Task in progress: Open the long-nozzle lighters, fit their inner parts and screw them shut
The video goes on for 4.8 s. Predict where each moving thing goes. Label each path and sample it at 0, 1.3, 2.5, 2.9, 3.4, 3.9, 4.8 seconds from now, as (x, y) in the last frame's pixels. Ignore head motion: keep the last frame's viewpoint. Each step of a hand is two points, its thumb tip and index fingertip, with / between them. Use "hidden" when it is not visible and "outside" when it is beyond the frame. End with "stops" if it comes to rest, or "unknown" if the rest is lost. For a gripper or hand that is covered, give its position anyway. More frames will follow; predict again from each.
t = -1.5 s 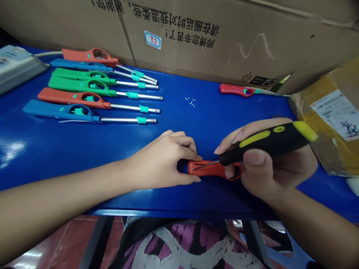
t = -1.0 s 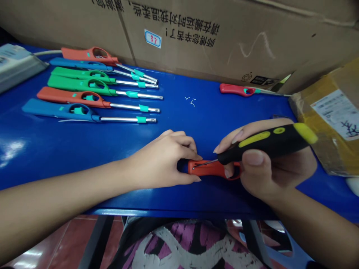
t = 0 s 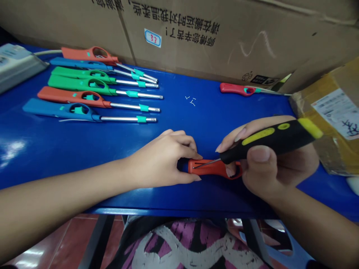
black and yellow screwdriver: (258, 144) (226, 145) hidden (242, 148) (246, 150) (236, 142) (237, 149)

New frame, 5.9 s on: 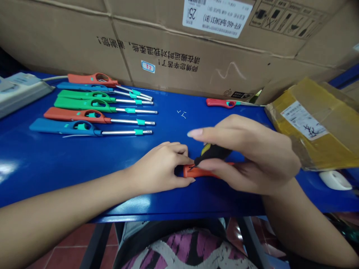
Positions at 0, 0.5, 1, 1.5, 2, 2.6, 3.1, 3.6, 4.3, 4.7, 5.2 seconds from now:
orange long-nozzle lighter: (209, 173) (213, 171) (208, 173) (213, 170) (210, 172) (208, 174) (209, 173) (209, 172) (198, 167) (194, 146) (196, 135)
black and yellow screwdriver: (210, 153) (208, 155) (206, 157) (209, 152) (207, 158) (202, 155) (203, 154) (224, 103) (190, 105) (191, 102) (191, 102)
left hand: (193, 179)/(195, 170) (194, 178)/(195, 169) (194, 178)/(195, 169) (194, 178)/(196, 169) (194, 177)/(195, 169) (193, 177)/(190, 172) (191, 175)/(189, 171) (194, 197)/(196, 166) (184, 179)/(194, 166) (183, 158)/(189, 152) (196, 145)/(191, 146)
right hand: (205, 162)/(190, 135) (218, 160)/(188, 132) (207, 165)/(188, 141) (212, 175)/(186, 127) (215, 162)/(184, 142) (208, 163)/(188, 144) (209, 162)/(192, 144) (236, 111)/(246, 103) (188, 108)/(188, 101) (219, 100)/(213, 101) (242, 97)/(232, 107)

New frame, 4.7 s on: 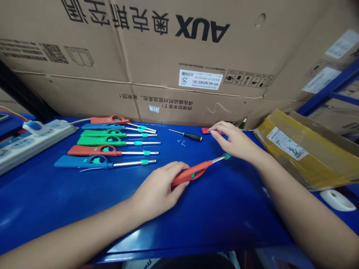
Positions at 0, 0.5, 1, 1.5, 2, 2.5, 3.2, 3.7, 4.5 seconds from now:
orange long-nozzle lighter: (194, 173) (194, 163) (193, 164) (193, 168) (193, 166) (196, 159) (217, 139) (218, 138) (223, 138)
blue lighter casing cover half: (84, 162) (84, 162) (84, 162) (84, 162) (84, 162) (84, 162) hidden hidden (189, 183)
teal lighter trigger: (96, 160) (96, 160) (96, 160) (96, 160) (96, 160) (96, 160) hidden hidden (192, 181)
metal nozzle tube with teal collar: (135, 163) (135, 163) (135, 163) (135, 163) (135, 163) (135, 163) (137, 163) (146, 163) (223, 184)
left hand: (186, 184)/(191, 179) (196, 172)/(192, 173) (196, 173)/(192, 173) (195, 175)/(193, 177) (197, 174)/(194, 175) (192, 165)/(188, 160) (135, 164)/(137, 158) (129, 165)/(132, 168) (182, 190)/(187, 180)
right hand: (211, 133)/(206, 133) (226, 132)/(221, 138) (210, 148)/(204, 149) (207, 152)/(203, 157) (205, 150)/(203, 159) (207, 156)/(212, 155) (215, 142)/(207, 140) (215, 140)/(208, 137) (220, 189)/(222, 185)

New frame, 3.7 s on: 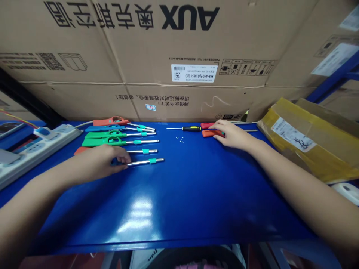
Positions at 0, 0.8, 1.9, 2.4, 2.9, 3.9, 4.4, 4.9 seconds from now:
blue lighter casing cover half: hidden (184, 179) (183, 160) (186, 161) (186, 161) (186, 161) (183, 162) (181, 157)
blue lighter casing base half: hidden (184, 185) (184, 184) (181, 177) (181, 177) (186, 186) (188, 194) (188, 194)
teal lighter trigger: hidden (191, 177) (194, 179) (200, 164) (202, 166) (206, 170) (209, 168) (200, 160)
metal nozzle tube with teal collar: (144, 161) (219, 180) (231, 172) (230, 172) (229, 172) (233, 171) (222, 175) (222, 175)
black piezo igniter with white wires: hidden hidden (186, 178) (188, 169) (186, 176) (193, 170) (195, 166) (195, 166)
clear lighter fuel tank: hidden hidden (172, 183) (177, 167) (178, 168) (180, 171) (173, 172) (173, 172)
left hand: (127, 164)/(130, 166) (178, 187)/(183, 177) (180, 186)/(176, 184) (180, 168)/(178, 169) (182, 171)/(180, 169) (184, 192)/(185, 183) (165, 164)/(168, 164) (164, 157)/(166, 156)
right hand: (213, 135)/(206, 132) (216, 185)/(218, 181) (197, 184)/(199, 181) (202, 167)/(206, 169) (195, 177)/(195, 177) (197, 173)/(196, 173) (214, 169)/(208, 166) (206, 163)/(206, 161)

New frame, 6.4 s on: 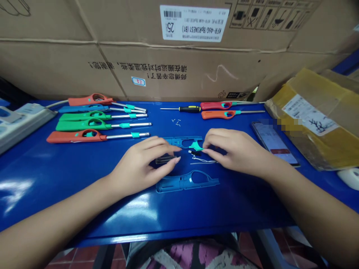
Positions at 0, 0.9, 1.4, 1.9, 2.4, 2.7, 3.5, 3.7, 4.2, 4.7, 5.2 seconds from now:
teal lighter trigger: (195, 146) (182, 162) (203, 139) (203, 142) (208, 135) (211, 134) (215, 160) (211, 158) (206, 172) (202, 170) (203, 175)
metal nozzle tube with teal collar: (236, 161) (236, 161) (236, 161) (236, 161) (236, 161) (236, 161) (241, 178) (246, 181) (239, 181) (232, 180) (225, 179)
black piezo igniter with white wires: (194, 152) (194, 152) (194, 152) (194, 152) (194, 153) (194, 153) (198, 171) stops
clear lighter fuel tank: (165, 159) (178, 158) stops
left hand: (178, 162)/(182, 152) (185, 172)/(189, 155) (200, 147)/(200, 145) (203, 140)/(200, 144) (192, 156)/(198, 151) (193, 152)/(196, 152) (197, 174)/(202, 172) (194, 171)/(199, 168) (193, 172)/(199, 171) (194, 170)/(195, 169) (195, 172)/(194, 170)
right hand: (206, 151)/(205, 152) (195, 169)/(197, 170) (213, 147)/(213, 149) (202, 151)/(206, 139) (209, 142)/(209, 135) (210, 142)/(212, 134) (217, 167)/(217, 161) (214, 166)/(213, 159) (207, 180)/(204, 171) (201, 178)/(200, 171) (199, 168)/(200, 173)

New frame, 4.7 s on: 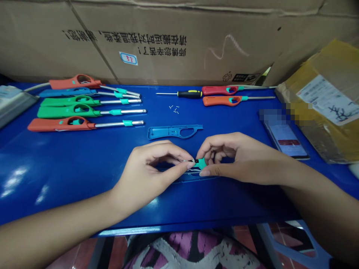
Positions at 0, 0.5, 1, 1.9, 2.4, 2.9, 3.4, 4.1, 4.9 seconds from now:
blue lighter casing base half: (189, 178) (189, 178) (189, 178) (189, 178) (189, 178) (189, 178) (181, 177) (181, 179) (183, 180)
teal lighter trigger: (201, 164) (202, 170) (201, 169) (200, 168) (202, 171) (197, 173) stops
metal nozzle tube with teal collar: (237, 177) (229, 176) (222, 172) (226, 173) (223, 173) (218, 174) hidden hidden hidden
black piezo igniter with white wires: (195, 161) (196, 162) (195, 163) (195, 163) (194, 165) (187, 167) (183, 169) stops
left hand: (192, 164)/(193, 163) (193, 166)/(192, 163) (192, 165)/(193, 163) (189, 163)/(191, 165) (191, 170)/(196, 164) (182, 171)/(192, 172) (176, 175)/(187, 171) (176, 174)/(184, 172) (179, 176)/(186, 172)
right hand: (200, 173)/(199, 165) (198, 162)/(198, 167) (197, 160)/(200, 160) (199, 168)/(196, 158) (198, 169)/(195, 169) (192, 168)/(194, 168) (189, 167)/(192, 168) (188, 166)/(191, 170) (190, 168)/(193, 171)

